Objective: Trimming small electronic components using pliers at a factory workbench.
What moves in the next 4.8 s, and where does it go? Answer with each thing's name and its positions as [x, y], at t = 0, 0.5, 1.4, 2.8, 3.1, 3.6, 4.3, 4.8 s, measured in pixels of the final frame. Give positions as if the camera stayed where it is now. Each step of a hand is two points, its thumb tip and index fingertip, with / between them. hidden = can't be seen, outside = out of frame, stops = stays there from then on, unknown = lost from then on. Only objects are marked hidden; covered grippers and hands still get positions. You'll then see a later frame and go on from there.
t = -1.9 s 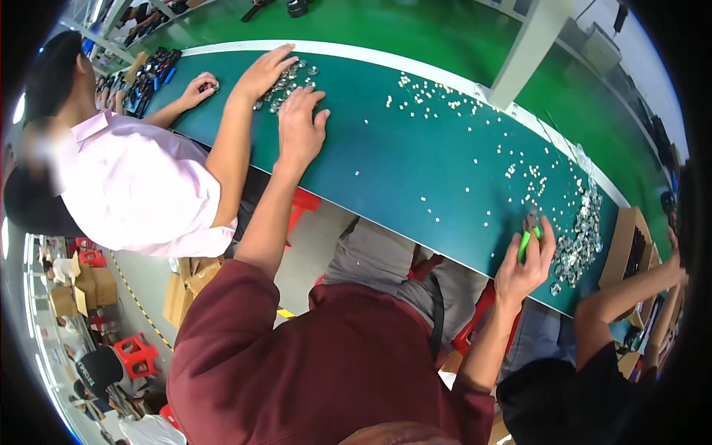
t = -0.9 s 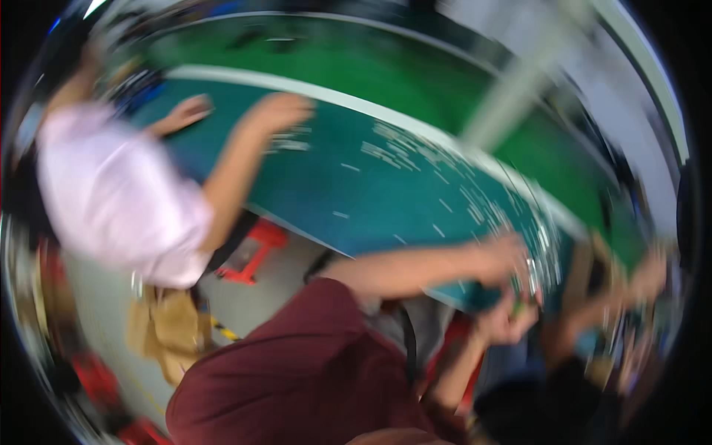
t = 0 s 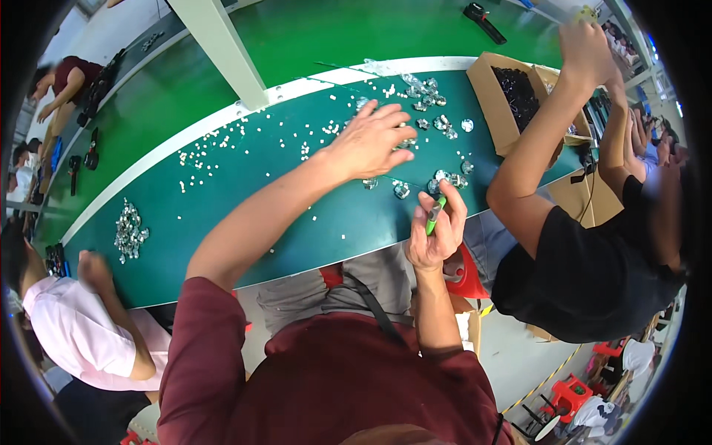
green-handled cutting pliers: [438, 205] [417, 201] [263, 236] [254, 275] [258, 274] [271, 268] [256, 272] [280, 254]
small round circuit board: hidden hidden [240, 262] [228, 293] [230, 288] [205, 287] [241, 294] [261, 277]
left hand: [408, 159]/[414, 137] [360, 136]/[373, 116] [243, 279]/[232, 249] [230, 304]/[213, 284] [234, 304]/[219, 285] [207, 300]/[198, 277] [246, 311]/[231, 284] [263, 288]/[251, 272]
right hand: [421, 207]/[423, 200] [415, 205]/[418, 197] [244, 267]/[245, 248] [237, 305]/[233, 288] [240, 298]/[236, 285] [251, 292]/[248, 276] [251, 305]/[245, 295] [264, 278]/[270, 266]

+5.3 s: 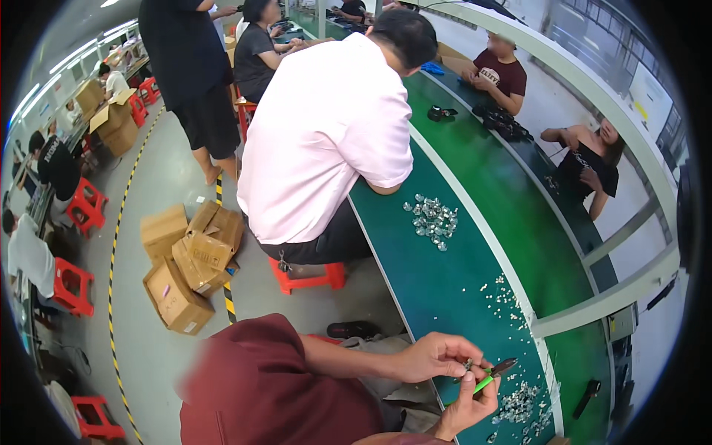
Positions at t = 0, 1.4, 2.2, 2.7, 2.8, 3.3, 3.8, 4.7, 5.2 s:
green-handled cutting pliers: [489, 377] [444, 379] [441, 384] [438, 388] [434, 389] [439, 386] [439, 388] [443, 389] [487, 414]
small round circuit board: [468, 364] [450, 345] [450, 348] [452, 353] [448, 361] [452, 354] [449, 356] [451, 356] [437, 327]
left hand: [465, 370]/[479, 361] [439, 358]/[450, 338] [438, 361]/[448, 343] [441, 363]/[452, 347] [442, 367]/[453, 351] [441, 363]/[449, 348] [440, 365]/[450, 351] [447, 364]/[462, 350] [433, 330]/[447, 317]
right hand: [469, 374]/[472, 369] [437, 392]/[448, 380] [435, 395]/[444, 387] [429, 396]/[438, 393] [427, 396]/[436, 395] [430, 395]/[440, 393] [430, 396]/[440, 397] [439, 402]/[448, 399] [474, 415]/[488, 411]

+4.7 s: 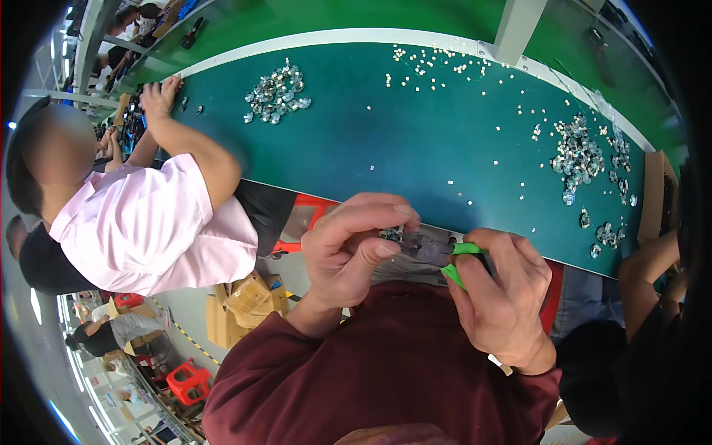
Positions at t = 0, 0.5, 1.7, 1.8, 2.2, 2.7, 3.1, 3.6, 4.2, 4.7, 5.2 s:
green-handled cutting pliers: [447, 255] [534, 248] [513, 169] [510, 158] hidden hidden hidden [543, 184] [540, 203] [524, 219] [513, 205]
small round circuit board: [392, 234] [344, 213] hidden hidden hidden hidden hidden hidden hidden hidden hidden
small round circuit board: hidden hidden hidden hidden hidden hidden hidden hidden [499, 206] [472, 215] [474, 223]
left hand: [396, 248]/[398, 210] [342, 224]/[345, 187] [320, 88]/[313, 82] [316, 82]/[310, 75] [455, 86]/[454, 69] [564, 167]/[569, 165] [553, 145]/[558, 137] [517, 173]/[522, 168] [488, 219]/[497, 194] [465, 223]/[471, 194] [474, 238]/[476, 206]
right hand: [461, 272]/[465, 262] [517, 262]/[530, 247] [503, 174]/[516, 167] [509, 173]/[517, 162] [532, 161]/[541, 163] [577, 191]/[579, 185] [562, 207]/[574, 182] [526, 182]/[532, 167] [509, 211]/[507, 197] [489, 228]/[497, 213] [484, 229]/[482, 225]

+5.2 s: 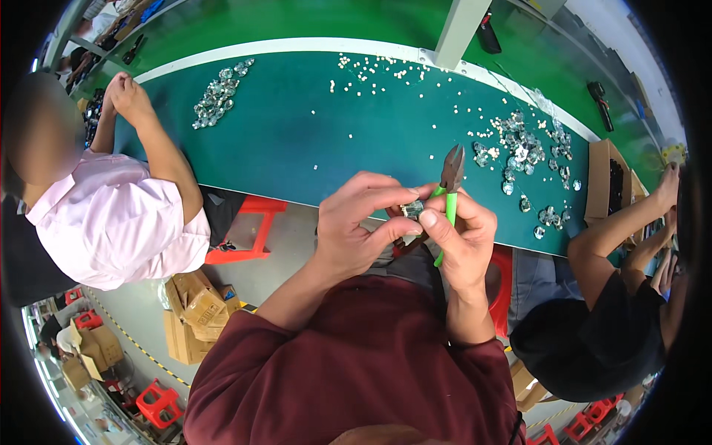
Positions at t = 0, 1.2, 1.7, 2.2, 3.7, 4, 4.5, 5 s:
green-handled cutting pliers: [448, 191] [461, 190] [444, 215] [426, 213] [431, 221] [429, 227] [429, 229] [419, 226]
small round circuit board: [413, 210] hidden [415, 208] [380, 187] [387, 198] [387, 204] [385, 204] [374, 204]
left hand: [414, 224]/[412, 194] [423, 219]/[426, 197] [410, 216]/[415, 189] [379, 207]/[373, 171] [391, 217]/[387, 182] [392, 222]/[389, 190] [393, 222]/[389, 186] [380, 222]/[379, 190]
right hand: [422, 215]/[420, 211] [420, 210]/[430, 200] [417, 221]/[427, 210] [434, 233]/[431, 211] [432, 239]/[442, 226] [420, 245]/[443, 234] [417, 243]/[435, 233] [420, 240]/[429, 229]

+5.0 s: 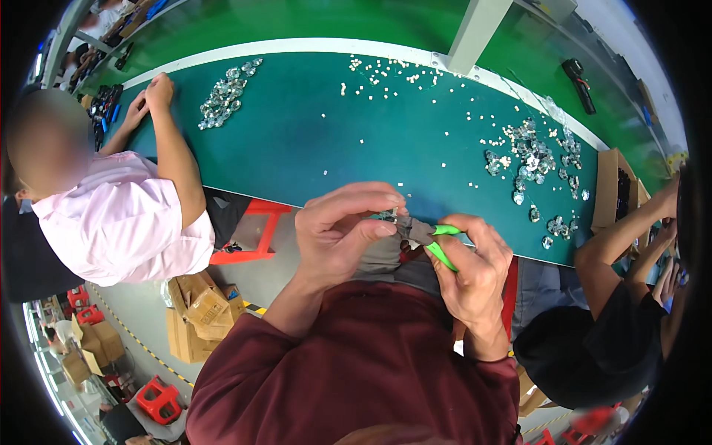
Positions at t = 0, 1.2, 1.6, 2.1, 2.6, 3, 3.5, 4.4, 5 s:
green-handled cutting pliers: [431, 237] [443, 247] [478, 187] [480, 194] [485, 206] [487, 205] [491, 210] [493, 213] [489, 205]
small round circuit board: [387, 216] [377, 217] [349, 194] [291, 122] [280, 118] [273, 115] [264, 111] stops
left hand: [393, 234]/[393, 201] [383, 223]/[381, 200] [352, 209]/[346, 178] [296, 128]/[290, 115] [264, 112]/[260, 102] [267, 115]/[259, 110] [271, 117]/[259, 111] [270, 119]/[256, 116] [272, 116]/[254, 115]
right hand: [430, 251]/[440, 241] [458, 257]/[462, 246] [483, 212]/[480, 191] [482, 210]/[483, 195] [487, 217]/[489, 208] [487, 217]/[491, 208] [490, 220]/[493, 212] [493, 219]/[496, 212] [489, 214]/[492, 206]

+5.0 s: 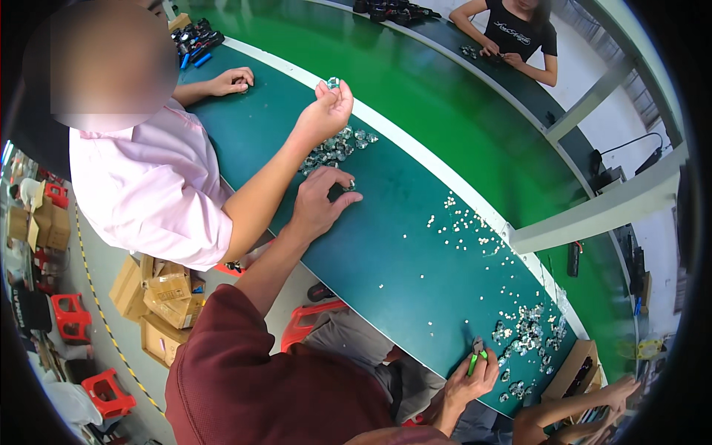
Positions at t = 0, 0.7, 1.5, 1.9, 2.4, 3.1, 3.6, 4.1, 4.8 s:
small round circuit board: [350, 186] [352, 185] [351, 188] [350, 188] [350, 184] [352, 177] [396, 237] [362, 175] [413, 234]
left hand: [359, 197]/[345, 186] [359, 196]/[345, 186] [359, 200]/[346, 187] [358, 201]/[345, 188] [356, 197]/[344, 187] [352, 185]/[347, 175] [392, 243]/[392, 223] [362, 184]/[359, 174] [405, 247]/[409, 226]

